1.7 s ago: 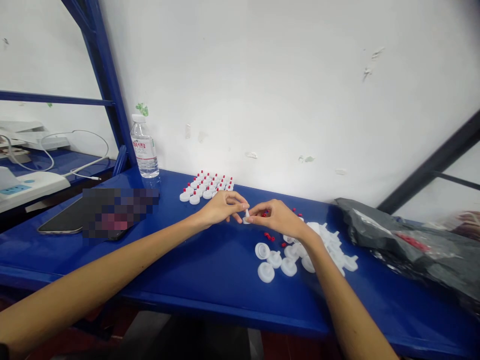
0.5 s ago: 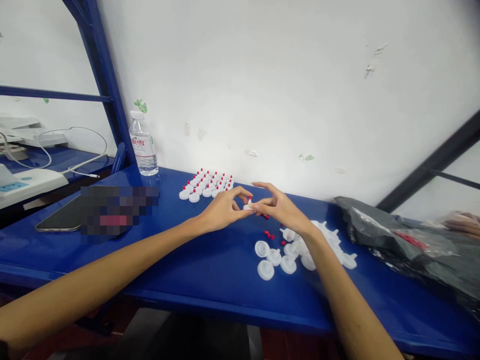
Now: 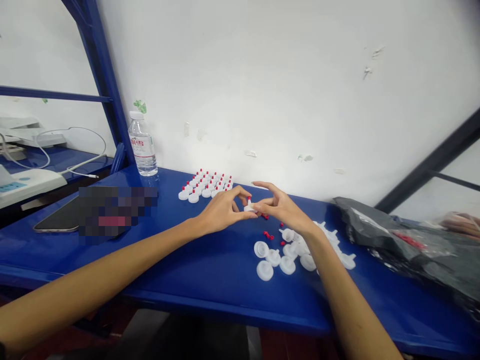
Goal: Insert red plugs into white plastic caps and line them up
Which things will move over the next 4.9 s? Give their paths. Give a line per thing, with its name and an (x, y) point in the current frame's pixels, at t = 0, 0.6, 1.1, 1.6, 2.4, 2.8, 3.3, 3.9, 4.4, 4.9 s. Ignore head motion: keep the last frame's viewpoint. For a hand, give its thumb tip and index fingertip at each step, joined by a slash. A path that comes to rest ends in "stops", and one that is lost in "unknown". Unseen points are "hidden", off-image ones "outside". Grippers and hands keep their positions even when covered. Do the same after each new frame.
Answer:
white plastic cap: (249, 208) (247, 210) (249, 209) (223, 198) (211, 198) (204, 198) stops
small red plug: (249, 201) (248, 204) (248, 204) (226, 188) (212, 190) (205, 191) stops
white plastic cap: hidden hidden hidden hidden hidden (288, 234) (287, 232) (275, 214) (270, 211) (269, 211)
left hand: (257, 216)/(250, 199) (255, 217)/(248, 204) (256, 213)/(253, 204) (227, 193)/(230, 194) (205, 194)/(211, 193) (247, 214)/(251, 216) (253, 219)/(260, 209) (259, 227)/(265, 220) (259, 233)/(265, 230) (256, 219)/(258, 220)
right hand: (254, 206)/(252, 184) (252, 209)/(249, 188) (249, 214)/(248, 191) (255, 202)/(250, 195) (262, 200)/(259, 200) (274, 215)/(277, 216) (286, 240)/(280, 228) (272, 211)/(272, 212) (269, 216)/(268, 213) (269, 217)/(266, 210)

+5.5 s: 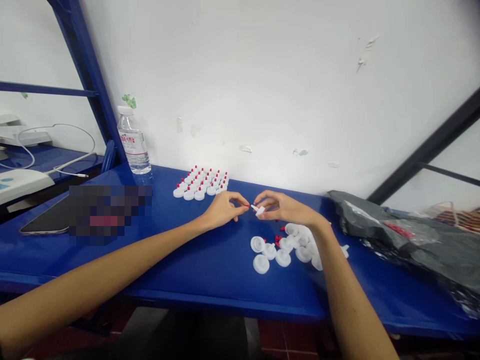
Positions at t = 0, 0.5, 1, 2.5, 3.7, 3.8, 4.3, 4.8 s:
white plastic cap: (259, 211) (255, 208) (252, 206) (246, 207) (218, 193) (217, 194) (214, 195) (210, 196)
small red plug: (247, 205) (248, 201) (248, 199) (247, 201) (219, 186) (218, 186) (215, 187) (211, 189)
left hand: (250, 208)/(250, 207) (250, 200)/(248, 198) (250, 200)/(250, 196) (251, 214)/(251, 201) (218, 190)/(220, 190) (216, 191)/(219, 191) (215, 190)/(218, 187) (249, 214)/(256, 202)
right hand: (260, 218)/(256, 205) (254, 216)/(250, 186) (251, 213)/(249, 183) (246, 209)/(242, 189) (270, 193)/(266, 193) (270, 194)/(266, 194) (280, 196)/(276, 196) (286, 209)/(289, 205)

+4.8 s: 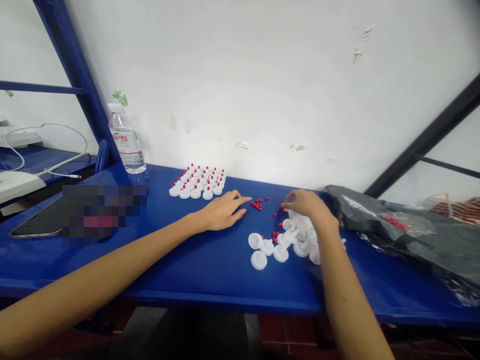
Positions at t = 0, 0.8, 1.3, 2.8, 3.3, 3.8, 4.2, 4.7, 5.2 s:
white plastic cap: hidden (284, 197) (260, 193) (251, 193) (246, 194) (240, 190) (229, 197) (221, 198) (218, 197)
small red plug: hidden (248, 205) (247, 199) (242, 196) (238, 194) (233, 186) (227, 189) hidden hidden
left hand: (248, 211)/(255, 200) (247, 208)/(248, 208) (245, 203)/(250, 195) (246, 195)/(240, 185) (242, 193)/(234, 188) (236, 186)/(235, 177) (226, 191)/(231, 186) (226, 192)/(225, 193) (221, 190)/(221, 192)
right hand: (285, 206)/(288, 202) (283, 196)/(282, 193) (260, 188)/(261, 187) (253, 197)/(249, 187) (246, 199)/(245, 188) (268, 172)/(264, 172) (268, 176)/(264, 176) (265, 179)/(261, 180) (265, 180)/(261, 180)

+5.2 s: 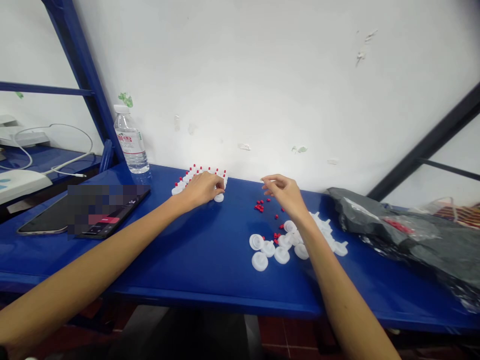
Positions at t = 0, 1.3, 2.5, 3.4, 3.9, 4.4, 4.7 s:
white plastic cap: hidden hidden (289, 228) (268, 213) (262, 207) (259, 208) (253, 205)
small red plug: hidden hidden hidden (251, 215) (247, 211) (245, 211) (246, 204)
left hand: (222, 191)/(222, 192) (221, 191)/(220, 194) (250, 214)/(254, 210) (250, 217)/(253, 217) (245, 214)/(247, 215) (245, 213)/(243, 211) (246, 207)/(249, 204)
right hand: (265, 181)/(262, 181) (284, 196)/(286, 200) (283, 226)/(275, 213) (261, 208)/(259, 203) (260, 207)/(255, 202) stops

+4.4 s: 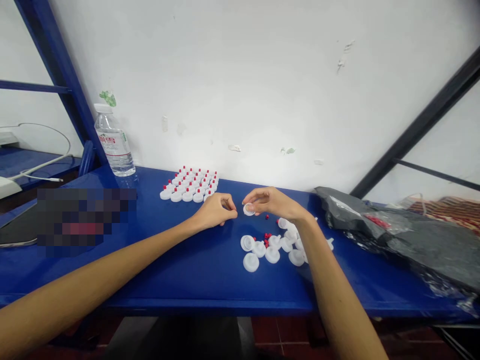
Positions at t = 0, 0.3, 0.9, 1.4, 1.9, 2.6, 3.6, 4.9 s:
white plastic cap: (249, 209) (244, 207) (234, 228) (236, 221) (236, 222) (237, 222) (208, 213) (160, 202)
small red plug: (236, 213) (236, 206) (235, 208) (238, 211) (240, 213) (241, 215) (210, 203) (159, 195)
left hand: (236, 215)/(234, 212) (237, 209)/(240, 206) (242, 205)/(236, 206) (242, 211)/(244, 206) (242, 216)/(244, 215) (238, 220)/(244, 217) (208, 210)/(213, 214) (229, 203)/(228, 200)
right hand: (246, 210)/(244, 205) (249, 210)/(242, 203) (240, 232)/(237, 223) (234, 226)/(237, 220) (234, 226)/(240, 221) (234, 227)/(240, 221) (240, 212)/(242, 213) (274, 202)/(282, 205)

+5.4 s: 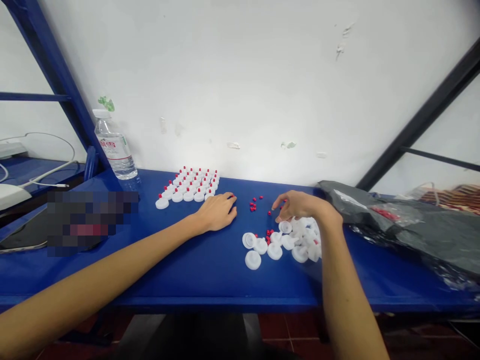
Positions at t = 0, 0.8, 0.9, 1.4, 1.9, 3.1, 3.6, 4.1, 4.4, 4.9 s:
white plastic cap: hidden (285, 228) (285, 227) (263, 194) (249, 195) (236, 194) (237, 200) (235, 214) (233, 215) (208, 215)
small red plug: (238, 202) (242, 208) (242, 207) (245, 204) (246, 205) hidden hidden hidden hidden (208, 204)
left hand: (236, 207)/(237, 200) (241, 209)/(242, 209) (242, 208)/(243, 210) (245, 207)/(247, 205) (247, 207)/(248, 205) (236, 188)/(238, 193) (241, 191)/(241, 204) (244, 210)/(239, 214) (234, 208)/(234, 210) (208, 209)/(210, 211)
right hand: (278, 222)/(274, 211) (282, 230)/(270, 216) (283, 230)/(271, 217) (261, 190)/(259, 182) (249, 191)/(248, 186) (246, 179)/(242, 206) (245, 181)/(243, 202) (244, 183)/(243, 204) stops

